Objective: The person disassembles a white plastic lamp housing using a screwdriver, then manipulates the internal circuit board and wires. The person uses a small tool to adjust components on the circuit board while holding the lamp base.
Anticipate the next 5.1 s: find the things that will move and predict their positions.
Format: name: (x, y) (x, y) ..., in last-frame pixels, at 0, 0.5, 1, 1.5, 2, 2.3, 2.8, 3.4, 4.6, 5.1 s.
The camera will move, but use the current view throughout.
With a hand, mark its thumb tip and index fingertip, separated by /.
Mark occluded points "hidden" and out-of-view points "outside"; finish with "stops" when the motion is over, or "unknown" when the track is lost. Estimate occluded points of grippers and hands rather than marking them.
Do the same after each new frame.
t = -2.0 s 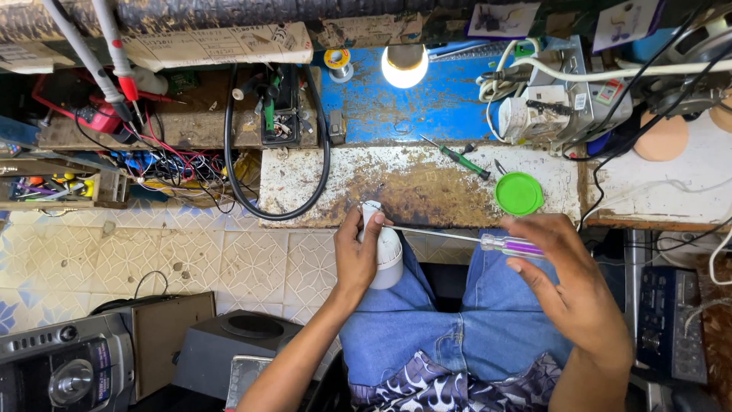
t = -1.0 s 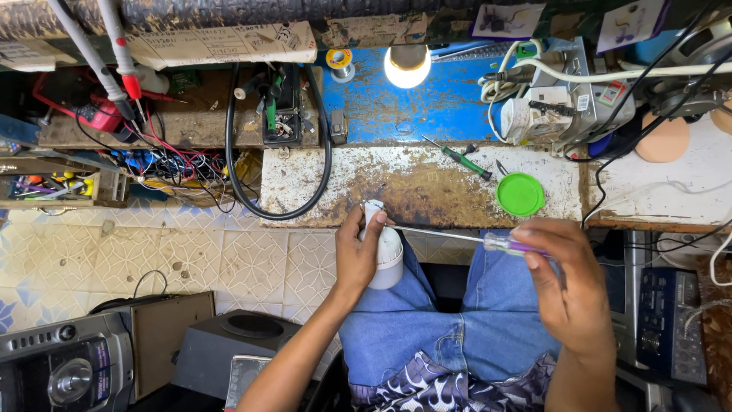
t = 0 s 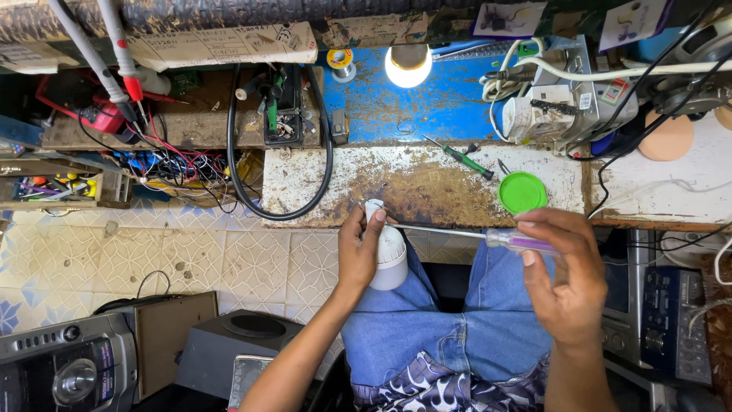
purple-handled screwdriver: (483, 236) (485, 234) (482, 202) (474, 203) (441, 173) (457, 169) stops
white plastic bulb-shaped lamp: (390, 259) (391, 258) (394, 262) (384, 252) (388, 261) (400, 268) (403, 259) (404, 265) (430, 266) (423, 280)
small white plastic cap: (374, 208) (375, 209) (378, 210) (364, 202) (362, 209) (371, 221) (376, 217) (374, 221) (414, 248) (417, 251)
left hand: (381, 212)/(385, 218) (382, 213)/(388, 215) (374, 207)/(385, 180) (357, 199)/(374, 175) (359, 211)/(380, 205) (373, 228)/(393, 218) (373, 216)/(381, 202) (360, 205)/(371, 214) (415, 239)/(399, 242) (407, 234)/(410, 240)
right hand: (529, 248)/(527, 228) (533, 242)/(531, 233) (521, 214)/(511, 203) (509, 213)/(496, 204) (454, 215)/(442, 196) (398, 295)/(405, 218) (388, 282)/(406, 221) (395, 281)/(407, 224) (419, 249)/(419, 248) (422, 249)/(423, 253)

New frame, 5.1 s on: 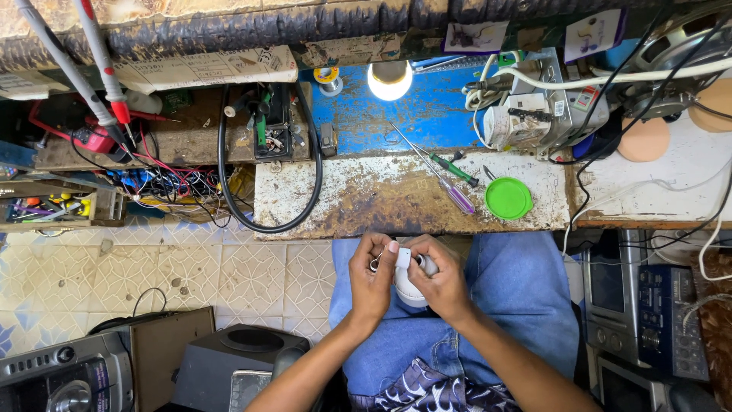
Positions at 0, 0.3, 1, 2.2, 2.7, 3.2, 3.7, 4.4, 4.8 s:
white plastic bulb-shaped lamp: (411, 286) (409, 292) (415, 282) (420, 279) (433, 299) (444, 300) (430, 241) (432, 241) (427, 247)
small white plastic cap: (403, 259) (396, 265) (344, 208) (340, 201) (348, 206) stops
small green circuit board: hidden hidden (418, 244) (422, 235) (438, 257) (459, 312) (411, 262) (409, 253) (414, 264)
left hand: (393, 242)/(397, 248) (388, 245)/(395, 255) (345, 211)/(334, 201) (340, 205)/(341, 193) (345, 212)/(349, 199) (355, 228)/(359, 216) (415, 273)/(407, 247) (414, 260)/(415, 266) (411, 271)/(419, 281)
right hand: (408, 256)/(410, 260) (406, 262)/(408, 266) (424, 246)/(424, 250) (422, 240)/(421, 241) (449, 263)/(445, 262) (466, 321)/(470, 313) (418, 265)/(418, 265) (417, 266)/(419, 265) (416, 276)/(428, 269)

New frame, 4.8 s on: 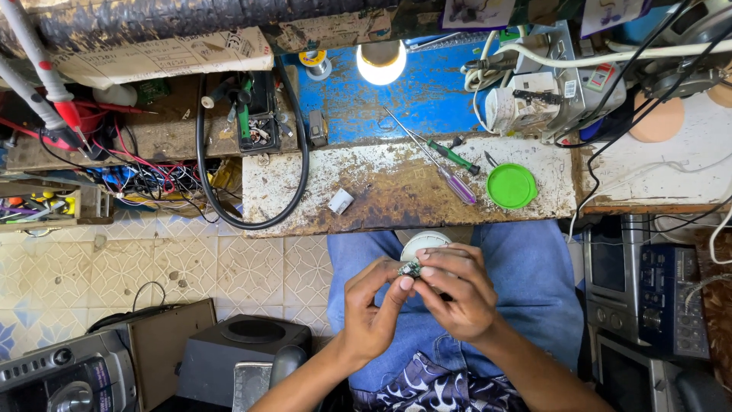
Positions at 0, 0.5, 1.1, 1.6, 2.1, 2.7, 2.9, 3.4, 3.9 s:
white plastic bulb-shaped lamp: (424, 248) (420, 260) (422, 279) (416, 276) (414, 274) (424, 315) (420, 316) (410, 325) (414, 344)
small green circuit board: (411, 269) (416, 276) (421, 330) (420, 297) (419, 295) (414, 272) (411, 271) (400, 288) (410, 300)
left hand: (408, 279)/(416, 287) (414, 284)/(422, 285) (418, 337)/(424, 321) (389, 299)/(413, 302) (402, 306)/(403, 283) (409, 281)/(403, 285) (402, 279)/(402, 288) (391, 290)/(397, 310) (399, 295)/(395, 319)
right hand: (413, 280)/(426, 274) (423, 281)/(416, 264) (429, 333)/(423, 311) (428, 305)/(423, 287) (426, 302)/(420, 286) (424, 284)/(426, 271) (423, 285)/(426, 273) (430, 288)/(428, 277) (426, 301)/(421, 288)

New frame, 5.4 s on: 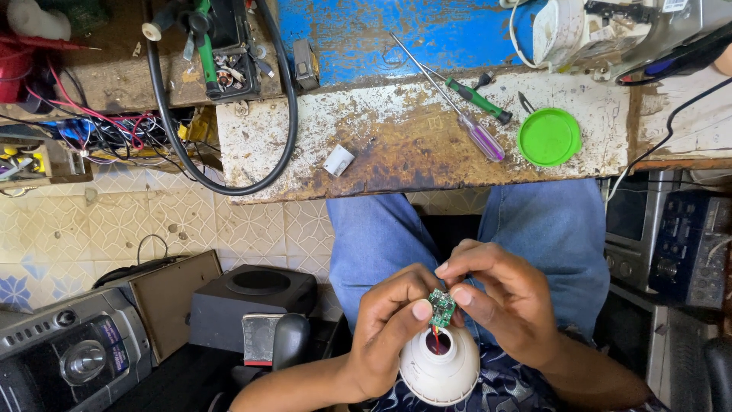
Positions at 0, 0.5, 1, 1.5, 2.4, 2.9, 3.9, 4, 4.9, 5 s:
white plastic bulb-shaped lamp: (439, 366) (439, 371) (440, 370) (442, 362) (443, 353) (443, 349) (443, 349) (443, 349) (444, 353) (445, 355)
right hand: (461, 292)/(444, 277) (470, 305)/(437, 296) (464, 302)/(446, 297) (468, 299)/(447, 289) (463, 298)/(459, 290) (461, 295)/(460, 288) (464, 284)/(463, 280) (464, 285)/(463, 280) (469, 287)/(464, 286) (468, 289)/(463, 288)

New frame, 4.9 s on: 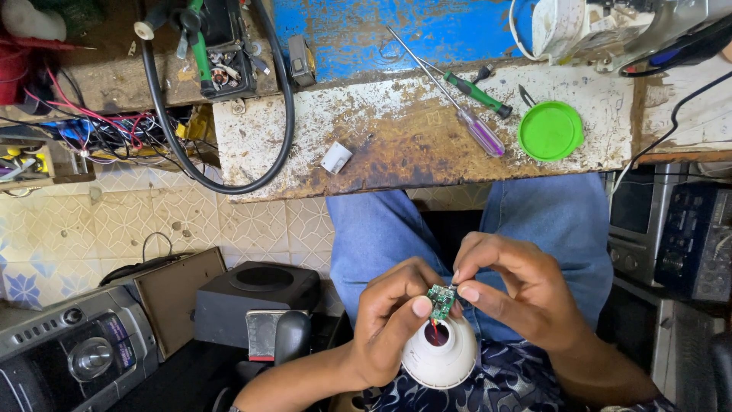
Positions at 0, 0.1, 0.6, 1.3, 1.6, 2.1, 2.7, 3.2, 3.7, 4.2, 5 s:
white plastic bulb-shaped lamp: (439, 354) (441, 356) (437, 364) (437, 365) (438, 365) (437, 369) (437, 370) (438, 366) stops
small green circuit board: (440, 302) (442, 303) (440, 306) (439, 309) (441, 309) (439, 311) (440, 312) (443, 313) (448, 314) stops
right hand: (466, 287)/(460, 285) (465, 289)/(460, 287) (465, 293)/(460, 289) (468, 288)/(459, 282) (475, 294)/(451, 285) (466, 302)/(441, 287) (462, 304)/(444, 290) (463, 304)/(450, 291) stops

